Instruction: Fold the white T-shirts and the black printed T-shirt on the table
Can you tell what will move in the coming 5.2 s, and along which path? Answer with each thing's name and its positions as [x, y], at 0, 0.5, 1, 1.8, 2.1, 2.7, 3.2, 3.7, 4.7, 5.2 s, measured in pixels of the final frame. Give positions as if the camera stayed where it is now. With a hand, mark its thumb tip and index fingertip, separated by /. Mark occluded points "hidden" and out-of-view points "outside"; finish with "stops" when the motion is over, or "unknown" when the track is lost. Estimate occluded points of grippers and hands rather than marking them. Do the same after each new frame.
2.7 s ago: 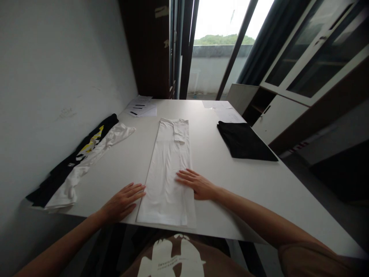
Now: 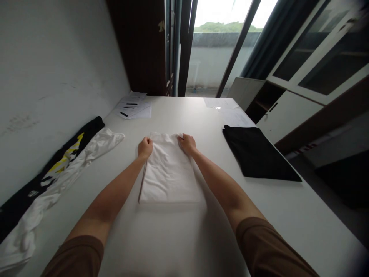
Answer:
left hand: [150, 140]/[151, 142] [151, 144]/[150, 137] [167, 146]/[165, 139] [155, 173]/[159, 160] [156, 181]/[160, 167] [163, 180]/[170, 171] [175, 154]/[182, 153] [172, 151]/[179, 149] [175, 150]/[179, 151] [167, 143]/[174, 146]
right hand: [179, 137]/[180, 139] [184, 137]/[185, 136] [172, 144]/[172, 138] [177, 153]/[175, 144] [180, 166]/[175, 155] [196, 184]/[190, 178] [189, 160]/[186, 156] [186, 162]/[182, 163] [197, 194]/[193, 196] [166, 191]/[166, 173]

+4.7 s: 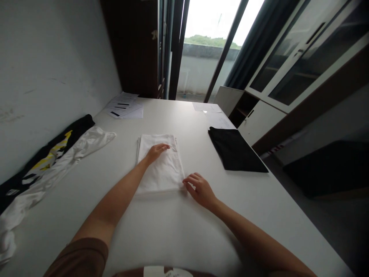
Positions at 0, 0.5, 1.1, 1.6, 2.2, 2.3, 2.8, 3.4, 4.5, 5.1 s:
left hand: [167, 147]/[170, 148] [160, 140]/[166, 143] [167, 151]/[169, 146] [157, 168]/[159, 157] [156, 168]/[157, 156] [156, 168]/[157, 156] [155, 167]/[156, 156] [155, 165]/[156, 156] [139, 153]/[140, 144] [143, 169]/[146, 166]
right hand: [186, 183]/[183, 186] [158, 183]/[158, 168] [174, 181]/[172, 171] [175, 164]/[176, 154] [166, 150]/[168, 141] [161, 152]/[161, 143] [158, 150]/[158, 141] [167, 147]/[170, 139] [168, 147]/[169, 140] [154, 162]/[150, 154]

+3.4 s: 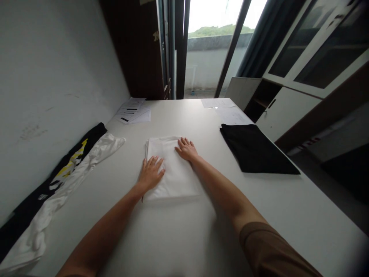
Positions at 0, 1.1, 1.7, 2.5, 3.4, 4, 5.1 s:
left hand: [163, 170]/[163, 160] [147, 158]/[147, 149] [150, 174]/[154, 172] [145, 187]/[148, 188] [169, 217]/[180, 199] [155, 234]/[169, 211] [162, 200]/[165, 182]
right hand: [175, 150]/[177, 142] [176, 150]/[176, 143] [161, 167]/[158, 159] [164, 163]/[158, 159] [175, 153]/[171, 148] stops

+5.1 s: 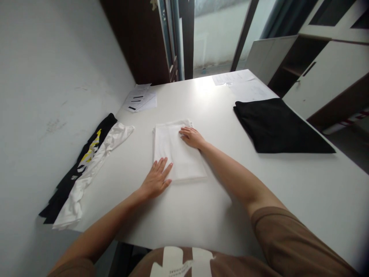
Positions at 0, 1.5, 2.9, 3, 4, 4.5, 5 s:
left hand: [170, 181]/[172, 165] [175, 156]/[177, 148] [159, 148]/[159, 142] [160, 148]/[159, 142] [160, 148]/[159, 142] [158, 148]/[157, 142] [163, 150]/[163, 142]

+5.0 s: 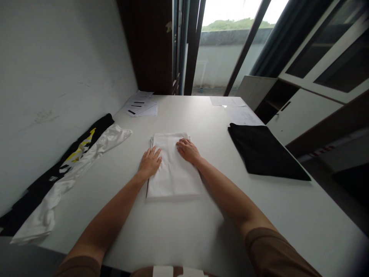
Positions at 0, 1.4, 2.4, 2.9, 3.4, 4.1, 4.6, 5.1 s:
left hand: [160, 158]/[161, 150] [178, 150]/[179, 143] [167, 145]/[166, 137] [168, 147]/[167, 138] [184, 153]/[185, 144] [176, 145]/[174, 137] [166, 170]/[166, 158] [179, 188]/[182, 171]
right hand: [179, 148]/[176, 144] [186, 143]/[187, 137] [188, 146]/[193, 138] [177, 152]/[179, 142] [187, 145]/[188, 137] [190, 145]/[190, 137] [181, 150]/[184, 141] [187, 147]/[191, 139]

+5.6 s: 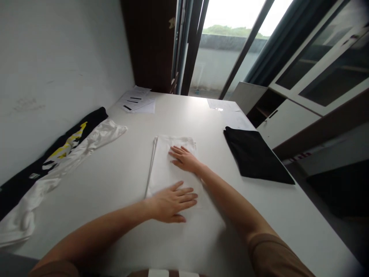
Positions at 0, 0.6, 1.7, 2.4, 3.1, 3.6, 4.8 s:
folded white T-shirt: [174, 169] [174, 169] [174, 169] [172, 169] [173, 173] [176, 175] [268, 148]
left hand: [187, 223]/[197, 204] [187, 242]/[200, 221] [169, 174]/[168, 159] [157, 163]/[155, 152] [165, 167]/[164, 150] [157, 157]/[162, 151] [167, 166]/[169, 160]
right hand: [172, 162]/[167, 153] [168, 172]/[161, 163] [182, 180]/[186, 162] [187, 171]/[190, 162] [179, 163]/[178, 160] [171, 165]/[172, 162] [270, 141]/[270, 144]

